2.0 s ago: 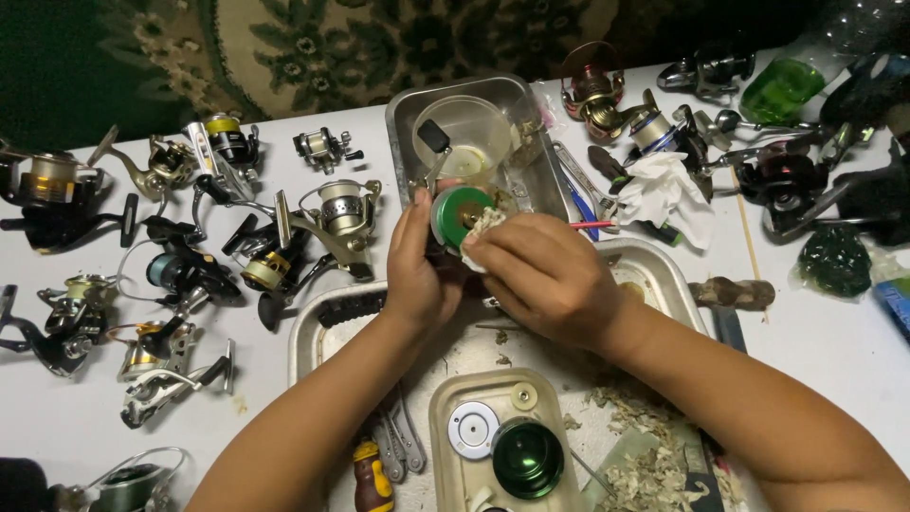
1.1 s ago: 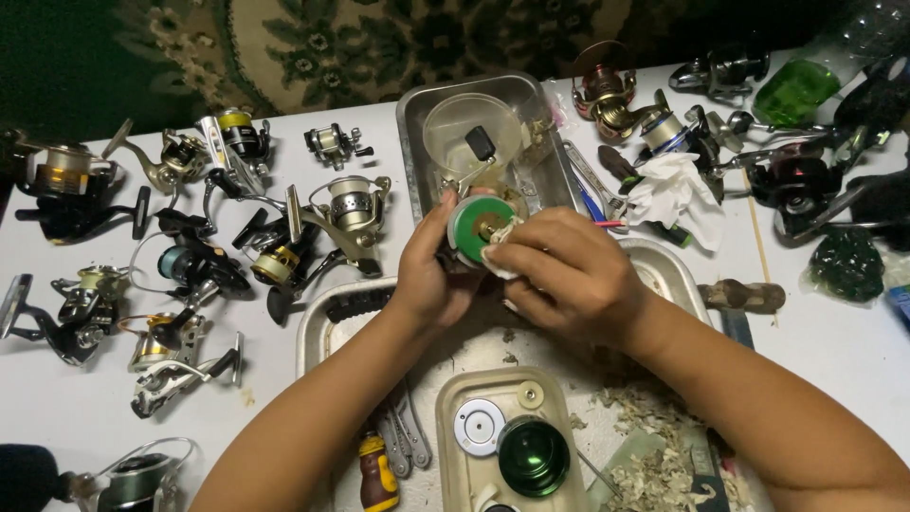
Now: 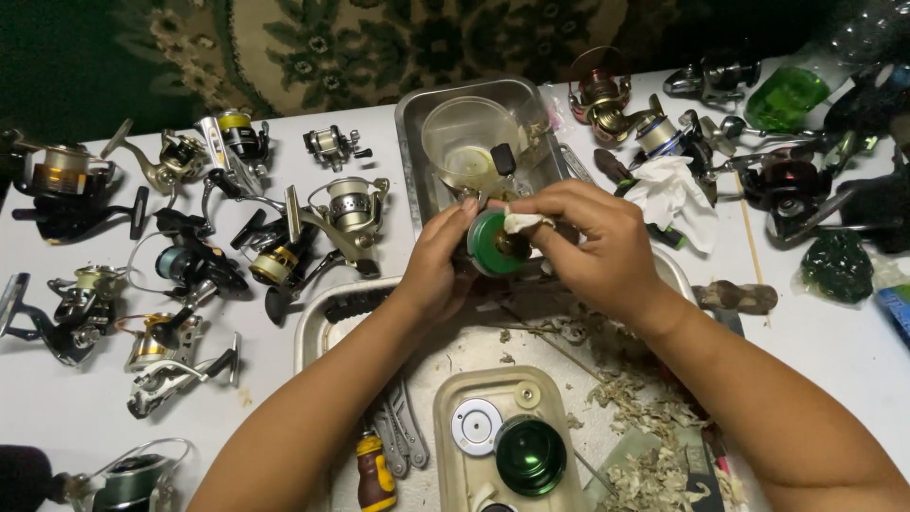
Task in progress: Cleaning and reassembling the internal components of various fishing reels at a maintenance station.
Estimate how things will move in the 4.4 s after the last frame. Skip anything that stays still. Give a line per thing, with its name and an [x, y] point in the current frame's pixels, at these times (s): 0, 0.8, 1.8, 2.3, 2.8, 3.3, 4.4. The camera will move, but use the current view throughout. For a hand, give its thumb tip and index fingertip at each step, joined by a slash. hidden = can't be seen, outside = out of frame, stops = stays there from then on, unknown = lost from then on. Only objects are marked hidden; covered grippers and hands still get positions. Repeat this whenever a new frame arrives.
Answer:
green fishing reel: [492, 242] [486, 237] [485, 239] [478, 233] [442, 207] [507, 230] [619, 324]
small soiled tissue wad: [523, 223] [505, 248] [498, 233] [511, 244] [516, 240] hidden hidden
left hand: [471, 200]/[502, 203] [461, 200]/[485, 193] [470, 196]/[499, 197] [452, 192]/[487, 194] [407, 171]/[452, 169] [478, 198]/[508, 184] [467, 197]/[468, 167]
right hand: [525, 220]/[515, 210] [510, 242]/[515, 240] [498, 251]/[494, 250] [517, 232]/[507, 224] [527, 224]/[518, 216] [511, 220]/[502, 192] [639, 338]/[608, 295]

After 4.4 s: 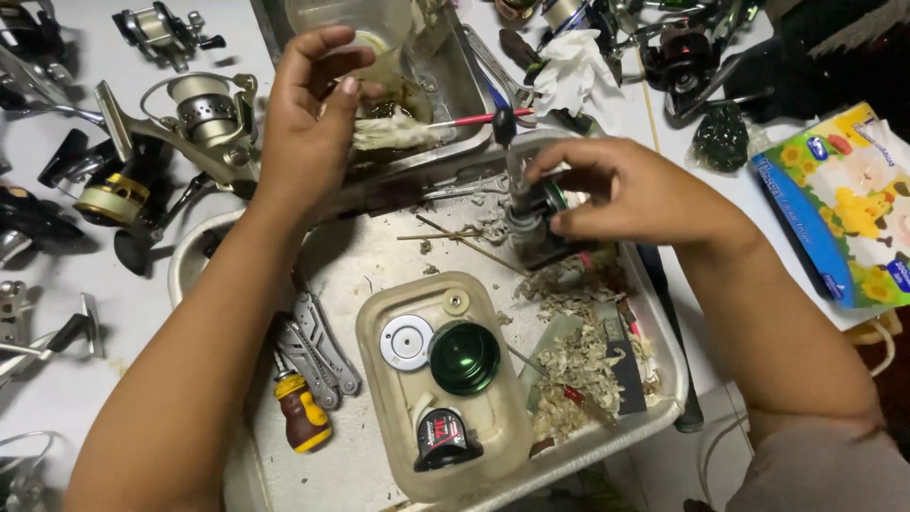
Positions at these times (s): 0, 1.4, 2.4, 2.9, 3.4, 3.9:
green fishing reel: [537, 213] [535, 301] stops
small soiled tissue wad: hidden [414, 97] [401, 73] outside outside [430, 33]
left hand: [355, 83]/[349, 40] [244, 58]/outside outside outside outside [495, 247]/[466, 184]
right hand: [557, 224]/[524, 185] [426, 116]/[413, 90] [414, 88]/[400, 64] [460, 3]/outside outside [452, 36]/[435, 6]

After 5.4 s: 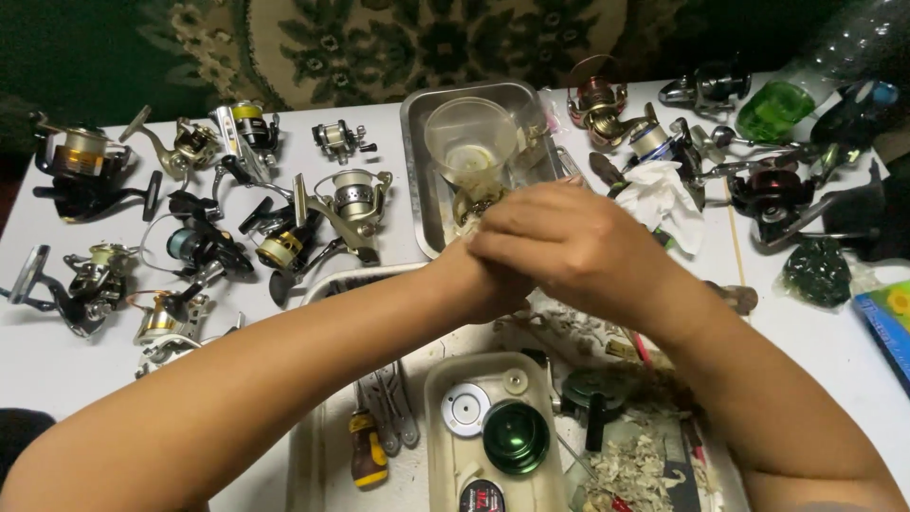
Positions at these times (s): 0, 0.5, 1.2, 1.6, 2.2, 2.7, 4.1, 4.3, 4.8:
small soiled tissue wad: hidden [556, 201] [519, 241] [585, 199] [491, 200] hidden [479, 225] [487, 241] [495, 245]
left hand: [527, 288]/[514, 261] [505, 294]/[496, 265] [562, 356]/[601, 411] [536, 367]/[580, 386] [502, 373]/[582, 351] [511, 346]/[533, 311] [497, 307]/[519, 282] [496, 289]/[493, 274] [497, 270]/[512, 277]
right hand: [488, 251]/[475, 241] [560, 202]/[543, 188] [530, 230]/[514, 233] [599, 188]/[585, 186] [505, 211]/[491, 202] [476, 238]/[449, 244] [500, 230]/[479, 219] [509, 247]/[486, 242] [520, 259]/[501, 254]

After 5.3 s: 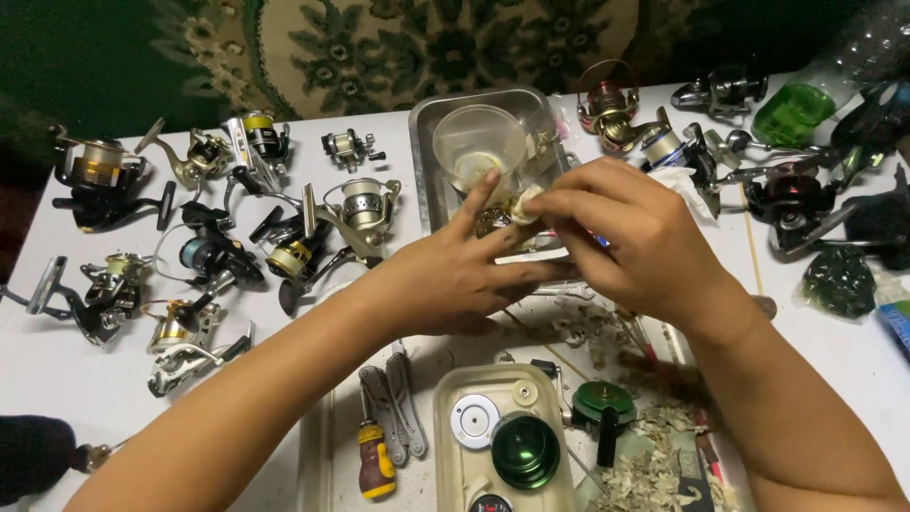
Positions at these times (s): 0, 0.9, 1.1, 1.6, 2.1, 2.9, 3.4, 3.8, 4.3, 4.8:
small soiled tissue wad: [525, 208] [534, 178] [508, 212] [530, 182] [509, 196] [481, 215] [477, 208] [479, 219] [510, 167] [505, 174]
left hand: [495, 320]/[497, 298] [510, 351]/[535, 286] [516, 340]/[506, 277] [514, 388]/[544, 306] [505, 362]/[498, 251] [353, 188]/[403, 115] [391, 202]/[433, 135] [391, 197]/[460, 145] [374, 189]/[457, 137] [394, 212]/[479, 146]
right hand: [554, 216]/[532, 203] [540, 199]/[535, 187] [520, 231]/[511, 215] [536, 201]/[537, 171] [501, 235]/[480, 216] [489, 236]/[475, 217] [486, 233]/[473, 214] [488, 245]/[473, 221] [524, 194]/[516, 170] [526, 184]/[517, 170]

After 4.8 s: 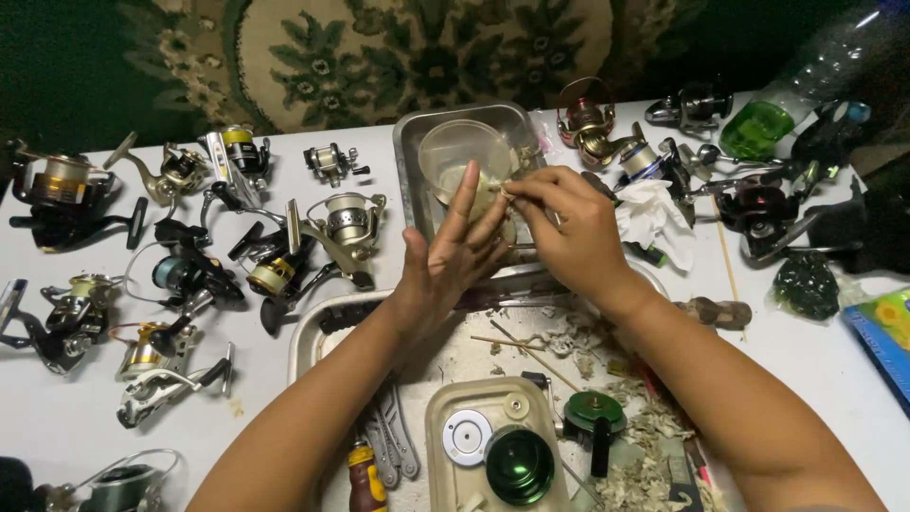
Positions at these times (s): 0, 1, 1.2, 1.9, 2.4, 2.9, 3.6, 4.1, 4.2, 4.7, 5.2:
small soiled tissue wad: [496, 189] [497, 208] [491, 213] [496, 198] [496, 193] [460, 228] [506, 191] [539, 179] [530, 174] [501, 202] [483, 219]
left hand: [391, 229]/[471, 162] [529, 318]/[496, 182] [528, 315]/[494, 183] [465, 287]/[499, 186] [369, 206]/[472, 160] [466, 303]/[495, 187] [505, 279]/[522, 224] [506, 248]/[517, 212] [501, 258]/[524, 209] [513, 277]/[516, 219] [526, 292]/[486, 173]
right hand: [517, 198]/[508, 185] [507, 208]/[505, 192] [492, 231]/[487, 211] [506, 215]/[506, 199] [518, 201]/[515, 182] [482, 253]/[470, 246] [522, 200]/[516, 188] [559, 181]/[554, 165] [551, 186]/[547, 169] [518, 205]/[512, 182] [482, 238]/[483, 219]

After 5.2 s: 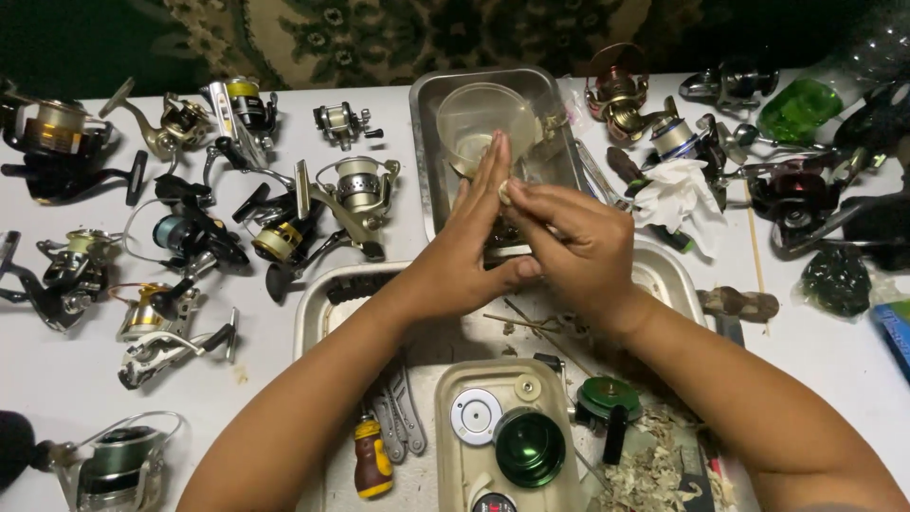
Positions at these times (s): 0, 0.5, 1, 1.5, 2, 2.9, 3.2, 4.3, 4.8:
small soiled tissue wad: [505, 192] [464, 239] [469, 240] [470, 219] [449, 276] [454, 243] [456, 239] [459, 259] [519, 192]
left hand: [548, 273]/[511, 141] [389, 180]/[502, 149] [367, 170]/[480, 135] [334, 161]/[449, 113] [351, 160]/[444, 110] [382, 164]/[489, 142] [389, 164]/[502, 148] [344, 158]/[444, 106] [485, 191]/[480, 126]
right hand: [502, 213]/[505, 192] [467, 258]/[456, 249] [468, 266]/[459, 259] [480, 235]/[475, 227] [451, 286]/[446, 265] [458, 248]/[454, 229] [469, 238]/[465, 227] [475, 258]/[460, 249] [537, 183]/[524, 167]

